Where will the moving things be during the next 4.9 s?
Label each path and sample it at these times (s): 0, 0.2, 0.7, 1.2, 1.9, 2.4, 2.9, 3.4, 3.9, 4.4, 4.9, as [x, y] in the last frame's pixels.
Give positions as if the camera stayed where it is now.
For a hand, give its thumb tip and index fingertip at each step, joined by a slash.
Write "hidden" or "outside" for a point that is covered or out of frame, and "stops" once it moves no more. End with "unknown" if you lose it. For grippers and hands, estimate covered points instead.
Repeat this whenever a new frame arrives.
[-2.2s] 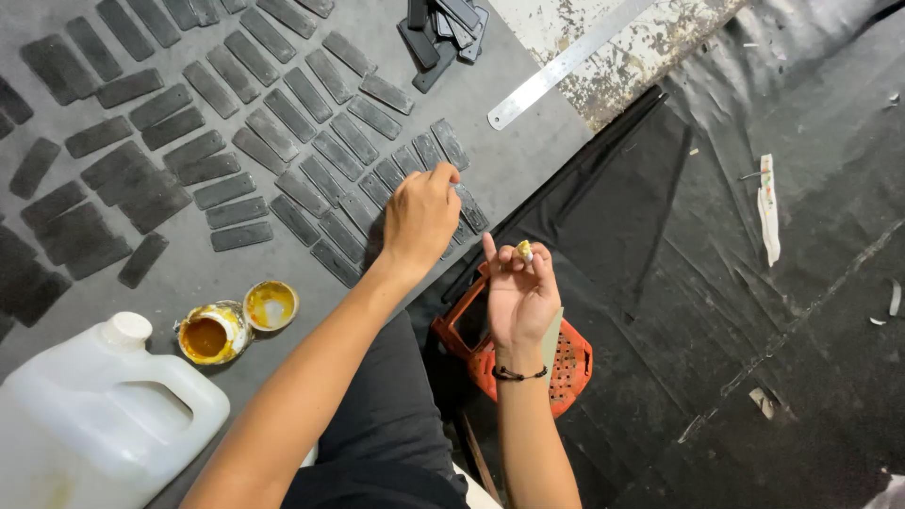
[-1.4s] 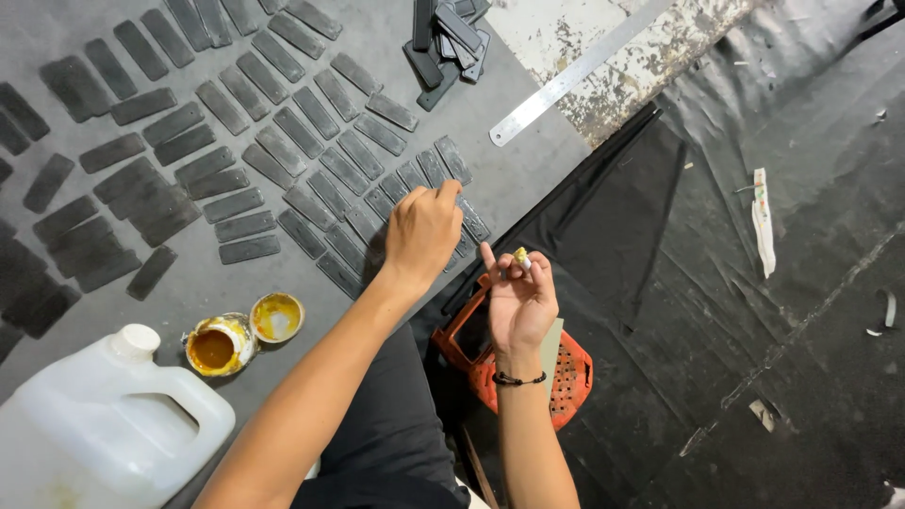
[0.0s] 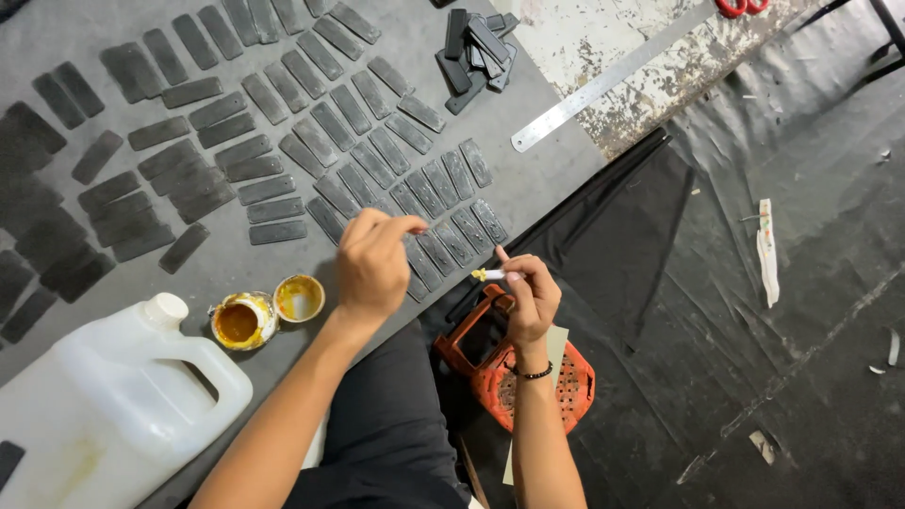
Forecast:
white glue applicator with yellow tip: [489, 274] [480, 279] [464, 314] [448, 348] outside [256, 369] [225, 333] [224, 358] [225, 369] [211, 364] [10, 506]
black rectangular strip: [7, 461] [7, 461] [7, 461] [7, 461] [7, 461] [7, 461] [7, 461] [7, 461] [7, 461] [8, 500] outside
left hand: [390, 230]/[421, 232] [346, 246]/[386, 245] [309, 306]/[354, 306] [241, 394]/[281, 384] outside outside outside outside outside outside outside
right hand: [511, 270]/[503, 270] [496, 272]/[490, 271] [479, 293]/[480, 291] [464, 336]/[463, 336] outside [275, 381]/[270, 368] [228, 329]/[227, 324] [229, 352]/[222, 353] [240, 359]/[233, 354] [221, 367]/[222, 357] [24, 506]/[8, 493]

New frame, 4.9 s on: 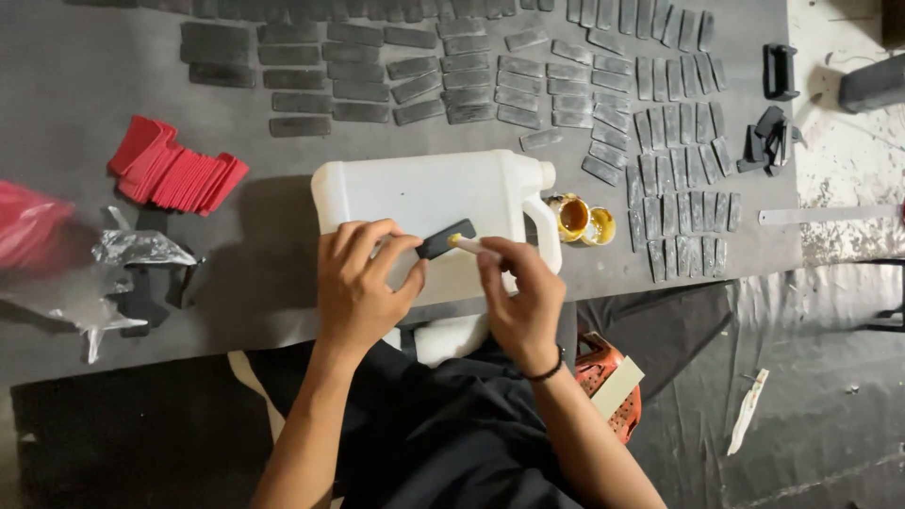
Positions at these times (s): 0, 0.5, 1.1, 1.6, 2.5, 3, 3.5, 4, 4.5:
white glue applicator with yellow tip: [472, 246] [467, 238] [446, 249] [425, 247] [451, 243] [458, 242] [458, 227] [472, 228] [457, 250]
left hand: [427, 258]/[418, 243] [413, 257]/[410, 243] [378, 259]/[399, 226] stops
right hand: [481, 252]/[483, 236] [475, 248]/[468, 239] [455, 256]/[448, 250] [437, 255]/[424, 252] [465, 253]/[454, 249] [472, 254]/[462, 249] [471, 236]/[461, 232] [487, 234]/[477, 232] [470, 262]/[461, 258]

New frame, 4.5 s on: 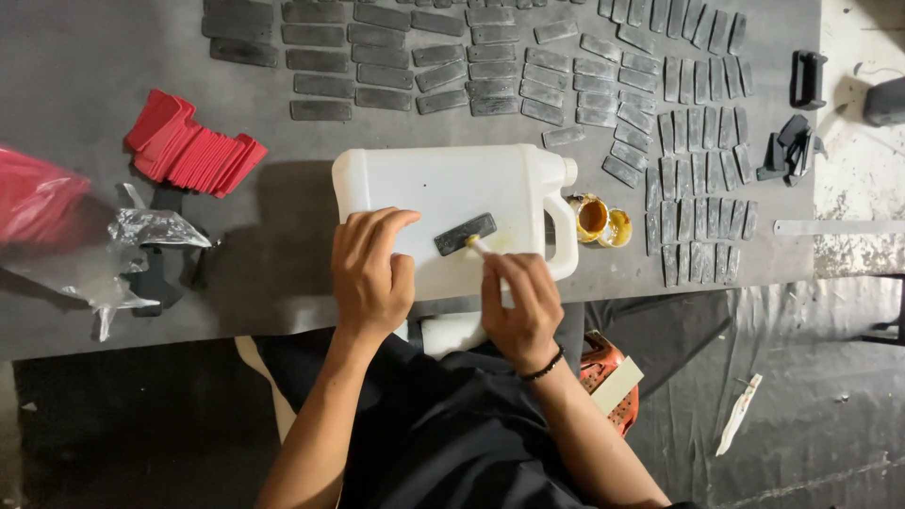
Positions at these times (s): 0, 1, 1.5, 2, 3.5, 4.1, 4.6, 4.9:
white glue applicator with yellow tip: [479, 247] [455, 251] [457, 258] [497, 227] [513, 257] [550, 240] [587, 244] [601, 271]
black rectangular strip: [465, 235] [465, 235] [465, 235] [465, 235] [478, 235] [470, 233] [458, 230] [497, 225]
left hand: [392, 255]/[418, 217] [386, 255]/[414, 218] [387, 257]/[416, 219] [389, 257]/[417, 220] [442, 277]/[443, 247] [447, 257]/[434, 254] [431, 253]/[413, 251] [472, 238]/[452, 238]
right hand: [492, 260]/[483, 257] [471, 257]/[462, 257] [472, 268]/[462, 269] [511, 235]/[504, 230] [538, 248]/[528, 244] [576, 240]/[567, 236] [611, 248]/[602, 239] [623, 273]/[611, 265]

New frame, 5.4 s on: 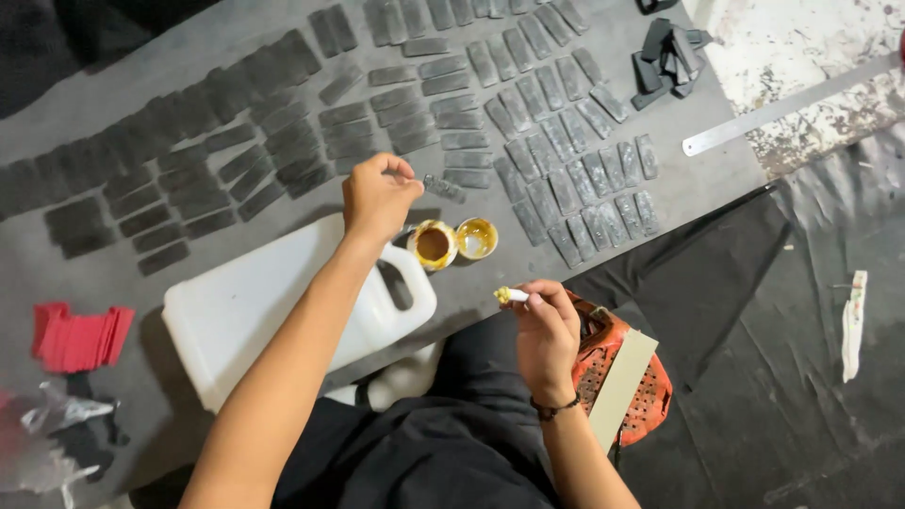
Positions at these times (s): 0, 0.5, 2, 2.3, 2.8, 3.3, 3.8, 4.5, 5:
white glue applicator with yellow tip: [513, 296] [537, 276] [524, 272] [521, 270] [513, 271] [366, 305] [334, 323] [312, 349] [305, 359]
black rectangular strip: [444, 189] [442, 194] [431, 176] stops
left hand: [418, 188]/[411, 180] [411, 182]/[420, 183] [401, 149]/[420, 150] [404, 144]/[418, 147] [381, 136]/[382, 139] [181, 377]/[140, 351] [111, 456]/[100, 444] [96, 442]/[32, 451] [63, 410]/[20, 450]
right hand: [536, 296]/[526, 290] [559, 276]/[550, 272] [543, 275]/[537, 268] [540, 272]/[534, 266] [531, 274]/[527, 269] [384, 297]/[378, 295] [357, 327]/[341, 330] [334, 350]/[320, 348] [326, 359]/[315, 356]

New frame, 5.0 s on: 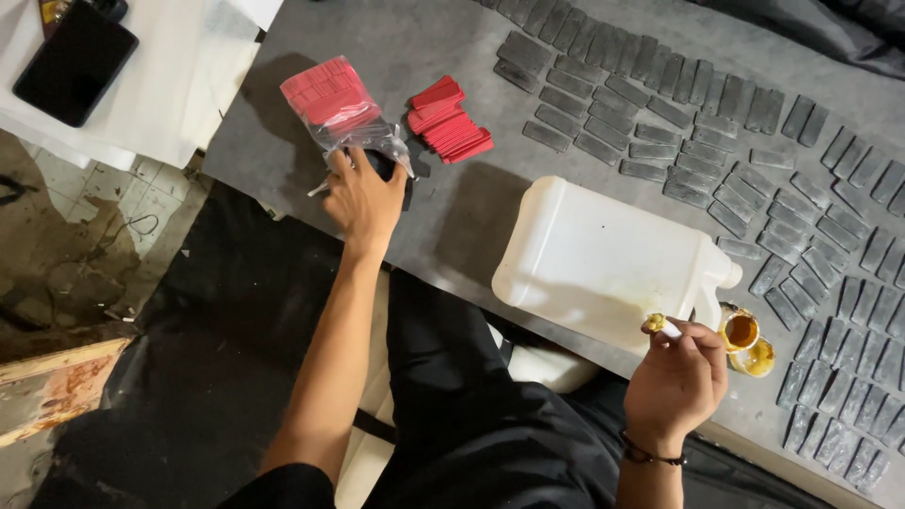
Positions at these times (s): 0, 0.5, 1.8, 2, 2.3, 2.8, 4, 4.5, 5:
white glue applicator with yellow tip: [662, 325] [662, 326] [678, 339] [679, 338] [688, 344] [704, 358] [699, 336] stops
stack of black strips: [382, 167] [380, 168] [404, 194] [409, 195] [365, 215] [641, 243] [645, 247] [645, 250] [642, 254]
left hand: [400, 159]/[356, 154] [383, 165]/[362, 158] [407, 224]/[393, 201] [414, 217]/[399, 200] [375, 228]/[357, 228] [607, 236]/[646, 225] [628, 261]/[652, 238] [638, 264]/[657, 242] [638, 258]/[650, 251]
right hand: [683, 343]/[683, 334] [684, 342]/[683, 334] [701, 356]/[701, 347] [702, 357]/[700, 349] [710, 362]/[706, 353] [728, 377]/[725, 367] [727, 351]/[717, 340] [731, 355]/[720, 345] [732, 357]/[719, 346]

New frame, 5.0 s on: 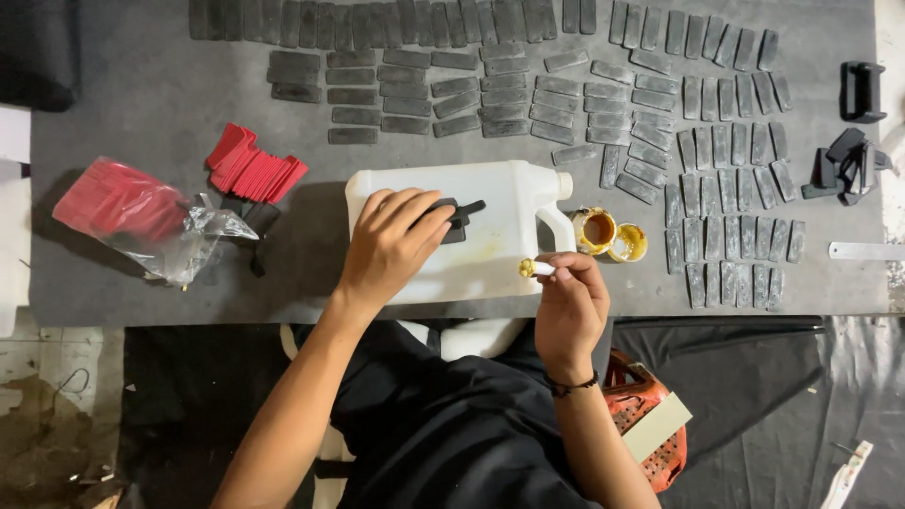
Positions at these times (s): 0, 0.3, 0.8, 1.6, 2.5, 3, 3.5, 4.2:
stack of black strips: [447, 218] [444, 219] [427, 216] [435, 200] [443, 210] stops
left hand: [446, 222]/[452, 211] [439, 211]/[443, 204] [383, 208]/[396, 198] [438, 222]/[435, 199] [442, 228]/[438, 211] [443, 229]/[436, 213] [446, 225]/[438, 215] [440, 207]/[432, 207]

